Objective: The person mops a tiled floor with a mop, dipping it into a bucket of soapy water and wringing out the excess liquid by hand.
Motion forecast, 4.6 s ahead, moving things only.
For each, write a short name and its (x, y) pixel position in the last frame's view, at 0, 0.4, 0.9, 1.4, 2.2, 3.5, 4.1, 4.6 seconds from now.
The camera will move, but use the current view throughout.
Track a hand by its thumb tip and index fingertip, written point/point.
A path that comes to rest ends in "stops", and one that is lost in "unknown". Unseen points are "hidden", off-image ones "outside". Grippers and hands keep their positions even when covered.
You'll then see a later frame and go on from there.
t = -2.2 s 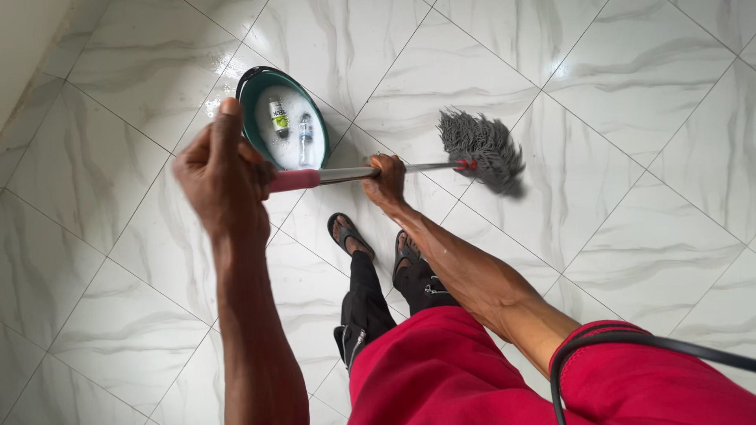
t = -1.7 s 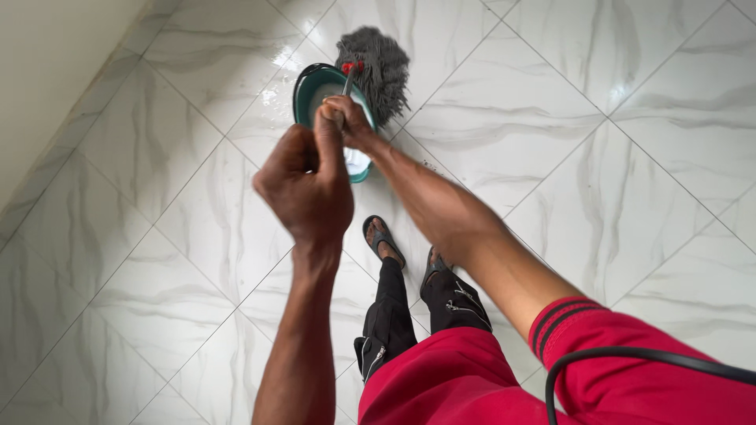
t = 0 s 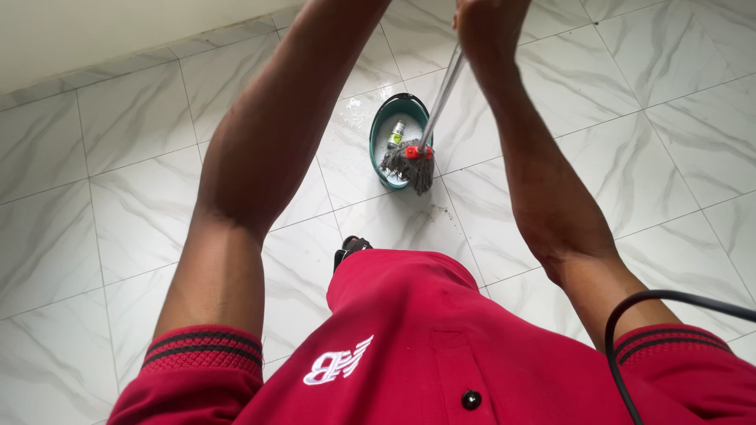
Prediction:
grey string mop with metal pole and pink grip: (438, 106) (394, 69) (334, 61) (290, 42) (166, 50) outside outside outside
teal oval bucket: (400, 141) (400, 141) (400, 141) (401, 141) (340, 141) (68, 220) (52, 221) (62, 219)
right hand: outside/(452, 12) (381, 90)/(387, 104) (342, 69)/(353, 86) (301, 101)/(308, 102) (203, 113)/(210, 110) (16, 279)/(11, 274) outside outside

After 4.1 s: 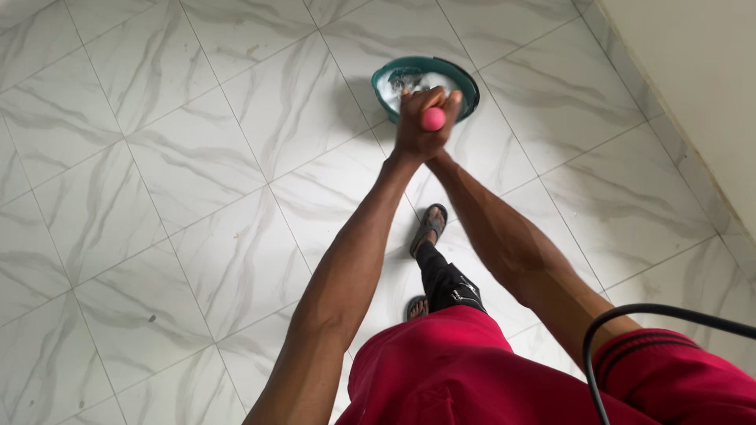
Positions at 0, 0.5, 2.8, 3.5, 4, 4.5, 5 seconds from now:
grey string mop with metal pole and pink grip: (421, 104) (415, 17) outside outside outside (321, 48) (347, 50)
teal oval bucket: (425, 90) (429, 95) (417, 53) stops
right hand: (414, 92)/(413, 99) outside outside outside outside (389, 80)/(391, 85) (384, 59)/(379, 70)

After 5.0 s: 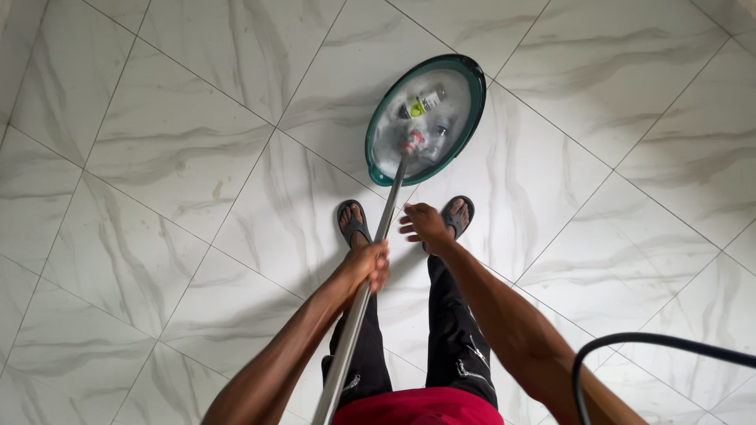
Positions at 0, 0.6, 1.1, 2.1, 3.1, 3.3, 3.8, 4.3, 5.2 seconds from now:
grey string mop with metal pole and pink grip: (378, 248) (384, 237) (403, 226) (380, 242) (554, 136) (566, 143) outside outside outside
left hand: (386, 244)/(384, 260) (372, 181)/(421, 200) (396, 159)/(440, 144) (421, 184)/(385, 152) (572, 182)/(537, 144) (535, 225)/(512, 181) outside outside outside
right hand: (409, 199)/(406, 206) (398, 206)/(383, 215) (450, 162)/(430, 164) (418, 125)/(424, 135) (672, 18)/(635, 41) (671, 72)/(685, 63) (642, 32)/(653, 34) outside/(637, 13) (601, 6)/(611, 11)

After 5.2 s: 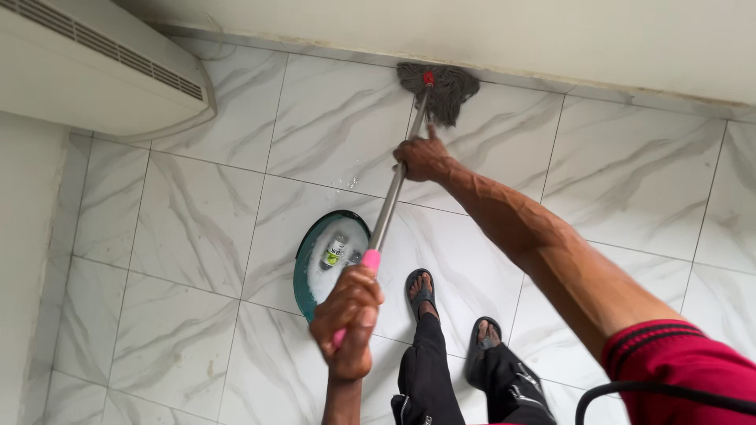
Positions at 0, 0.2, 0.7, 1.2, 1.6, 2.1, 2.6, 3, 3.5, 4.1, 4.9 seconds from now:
grey string mop with metal pole and pink grip: (397, 183) (370, 172) (478, 191) outside outside outside outside outside outside outside outside
left hand: (359, 309)/(360, 326) (266, 275)/(286, 277) (373, 309)/(380, 304) (690, 200)/(691, 212) outside outside outside outside outside outside outside
right hand: (390, 172)/(399, 172) (358, 173)/(377, 170) (447, 198)/(445, 195) (683, 192)/(682, 187) outside outside outside outside outside outside outside

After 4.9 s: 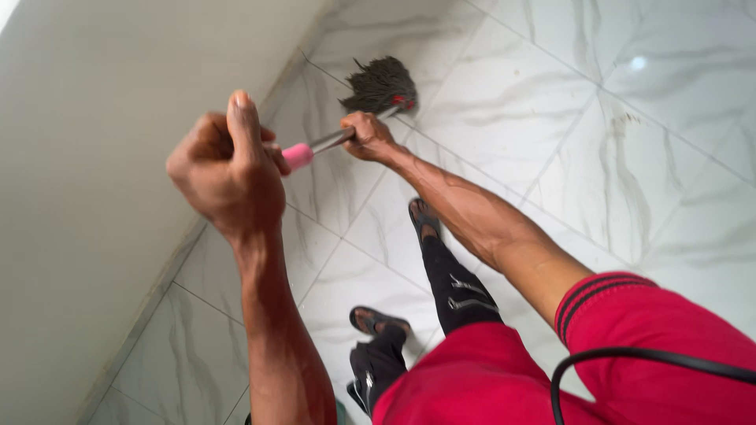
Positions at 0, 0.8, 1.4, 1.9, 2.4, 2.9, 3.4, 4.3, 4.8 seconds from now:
grey string mop with metal pole and pink grip: (348, 133) (312, 179) (278, 230) (402, 330) (567, 229) (736, 219) (743, 220) (687, 282) (618, 283)
left hand: (238, 89)/(263, 140) (117, 154)/(176, 197) (102, 268)/(138, 303) (303, 403)/outside (553, 297)/(551, 324) outside/(750, 246) outside (753, 262)/(743, 301) outside
right hand: (348, 134)/(356, 135) (327, 173)/(338, 174) (302, 204)/(304, 203) (402, 284)/(411, 290) (523, 206)/(529, 210) (662, 207)/(674, 214) (646, 197)/(661, 208) (611, 257)/(625, 263) (515, 243)/(529, 247)

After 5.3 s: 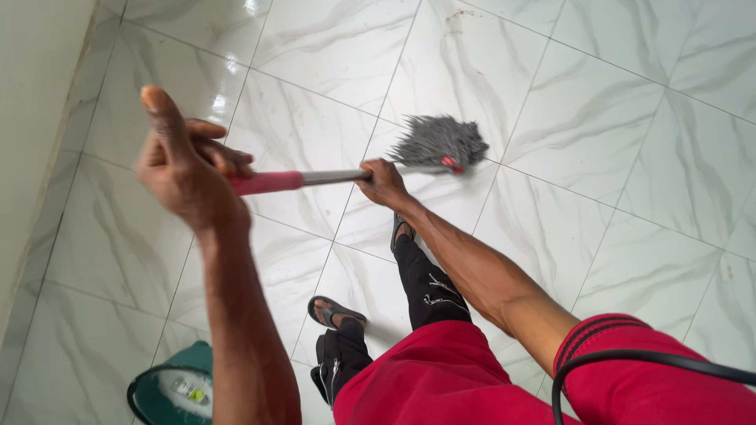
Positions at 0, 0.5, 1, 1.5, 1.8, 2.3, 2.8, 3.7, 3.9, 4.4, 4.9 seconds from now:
grey string mop with metal pole and pink grip: (354, 175) (265, 255) (220, 294) (328, 332) (239, 357) (100, 388) (268, 330) outside outside outside outside
left hand: (154, 109)/(212, 145) (60, 337)/(103, 366) outside (163, 358)/(181, 378) outside outside (105, 343)/(130, 357) outside outside outside outside
right hand: (356, 180)/(368, 184) (288, 221)/(299, 226) (240, 254)/(247, 256) (338, 289)/(351, 298) (268, 297)/(281, 307) (160, 321)/(170, 322) (308, 295)/(315, 300) (58, 282)/(67, 279) (103, 306)/(108, 306) (84, 282)/(98, 286) outside

